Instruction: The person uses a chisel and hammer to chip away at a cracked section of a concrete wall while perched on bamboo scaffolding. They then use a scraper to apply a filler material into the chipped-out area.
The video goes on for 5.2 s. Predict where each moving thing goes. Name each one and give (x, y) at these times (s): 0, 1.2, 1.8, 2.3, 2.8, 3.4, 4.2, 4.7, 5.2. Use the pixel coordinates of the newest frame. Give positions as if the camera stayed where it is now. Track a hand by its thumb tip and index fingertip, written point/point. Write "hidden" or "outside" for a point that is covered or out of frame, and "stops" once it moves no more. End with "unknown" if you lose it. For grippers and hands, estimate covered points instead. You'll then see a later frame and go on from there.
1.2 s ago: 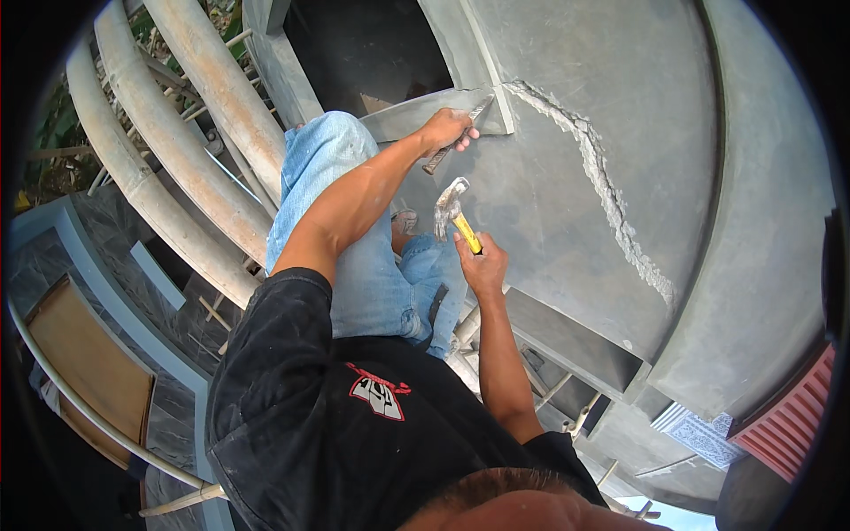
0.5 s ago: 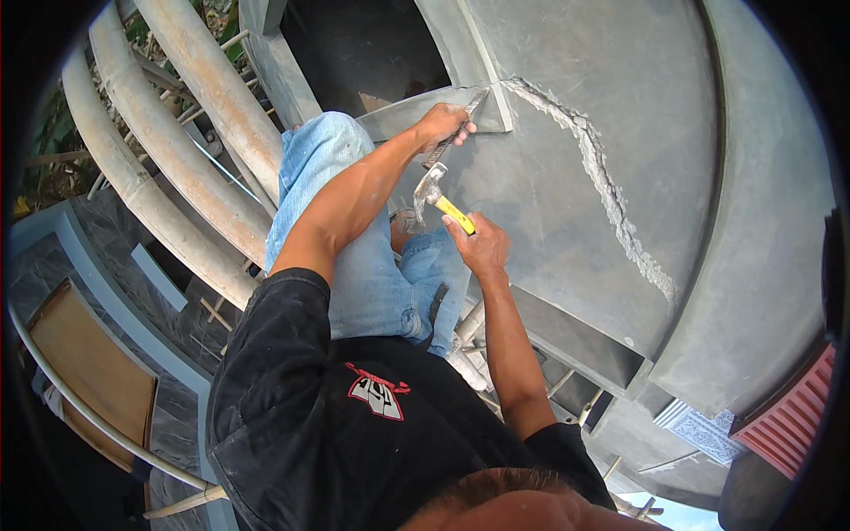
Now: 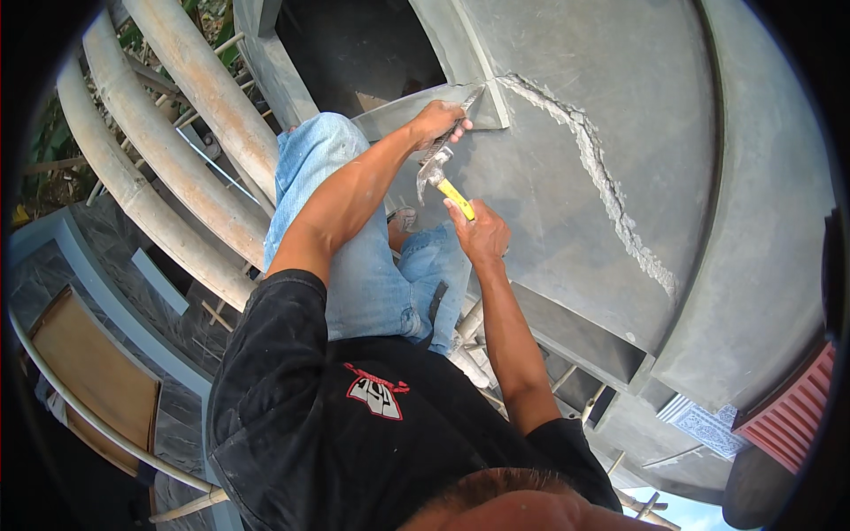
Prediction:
claw hammer with yellow handle: (446, 189) (433, 206) (431, 205) (433, 193) (428, 205) (424, 210) (420, 209) (418, 207) (423, 202)
right hand: (449, 206)/(472, 218) (436, 220)/(461, 227) (436, 218)/(461, 223) (436, 210)/(460, 217) (430, 222)/(454, 225) stops

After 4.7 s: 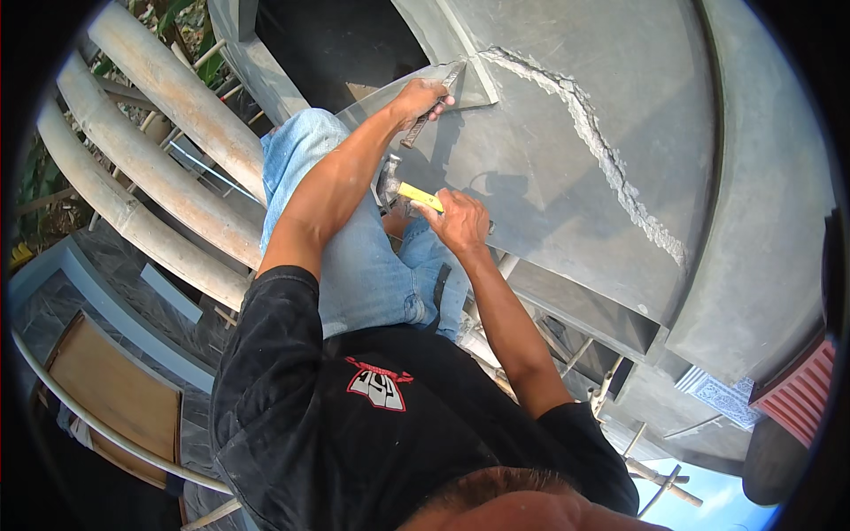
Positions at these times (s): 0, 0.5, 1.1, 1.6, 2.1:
claw hammer with yellow handle: (412, 192) (417, 186) (410, 193) (415, 189) (427, 172)

